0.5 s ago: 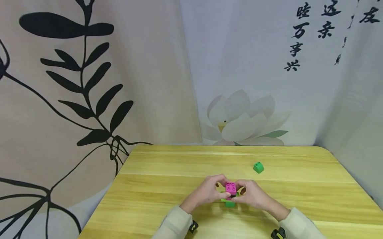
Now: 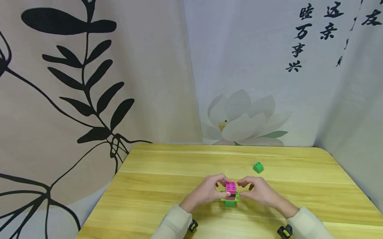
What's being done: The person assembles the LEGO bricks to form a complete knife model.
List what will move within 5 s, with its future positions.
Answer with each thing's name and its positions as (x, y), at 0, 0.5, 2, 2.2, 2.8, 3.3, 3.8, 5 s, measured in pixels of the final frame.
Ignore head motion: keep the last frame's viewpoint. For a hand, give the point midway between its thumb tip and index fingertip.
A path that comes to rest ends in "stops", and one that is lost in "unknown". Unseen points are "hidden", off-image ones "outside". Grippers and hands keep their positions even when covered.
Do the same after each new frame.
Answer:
green sloped LEGO brick: (258, 167) (258, 167) (258, 167) (258, 167) (257, 170) (253, 172) (247, 173) (237, 178)
right hand: (234, 188) (247, 175) (251, 166) (251, 166) (251, 169) (247, 171) (241, 172) (233, 177)

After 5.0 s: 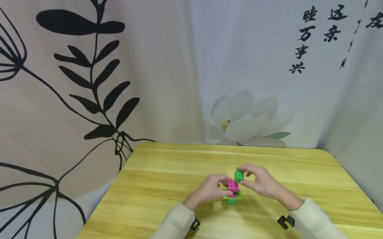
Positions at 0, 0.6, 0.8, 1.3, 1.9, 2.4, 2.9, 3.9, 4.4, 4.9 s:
green sloped LEGO brick: (239, 176) (234, 179) (233, 180) stops
right hand: (235, 176) (230, 180) (229, 180) (228, 182) stops

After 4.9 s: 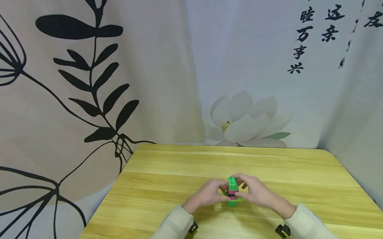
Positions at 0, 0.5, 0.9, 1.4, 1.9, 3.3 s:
green sloped LEGO brick: (233, 184) (233, 184) (233, 185) (233, 176) (231, 169) (231, 169)
pink, black and green LEGO stack: (233, 197) (233, 197) (232, 198) (232, 194) (232, 189) (232, 187)
right hand: (228, 186) (229, 192) (229, 196) (230, 192) (229, 186) (229, 185)

